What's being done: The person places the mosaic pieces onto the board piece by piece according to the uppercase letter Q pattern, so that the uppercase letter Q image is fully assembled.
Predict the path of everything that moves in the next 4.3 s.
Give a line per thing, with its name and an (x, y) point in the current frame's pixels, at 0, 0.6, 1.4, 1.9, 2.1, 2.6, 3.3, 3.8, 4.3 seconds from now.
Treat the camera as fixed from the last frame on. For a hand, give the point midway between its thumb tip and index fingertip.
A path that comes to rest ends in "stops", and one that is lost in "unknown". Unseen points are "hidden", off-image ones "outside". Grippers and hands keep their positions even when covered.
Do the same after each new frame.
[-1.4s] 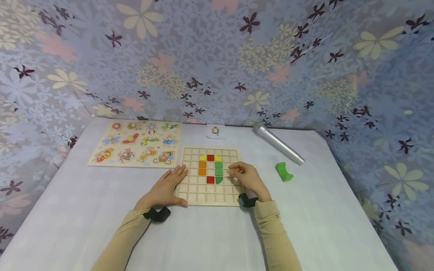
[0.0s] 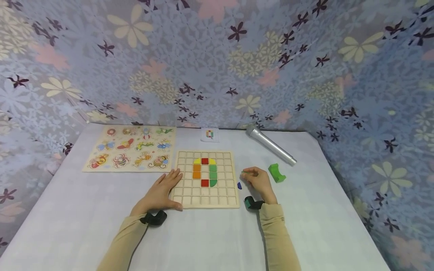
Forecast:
green quarter-circle mosaic piece: hidden (203, 173) (196, 182) stops
right hand: (247, 173) (211, 170) (202, 180) (205, 179) (215, 172) (245, 178) (243, 180) (246, 179) unknown

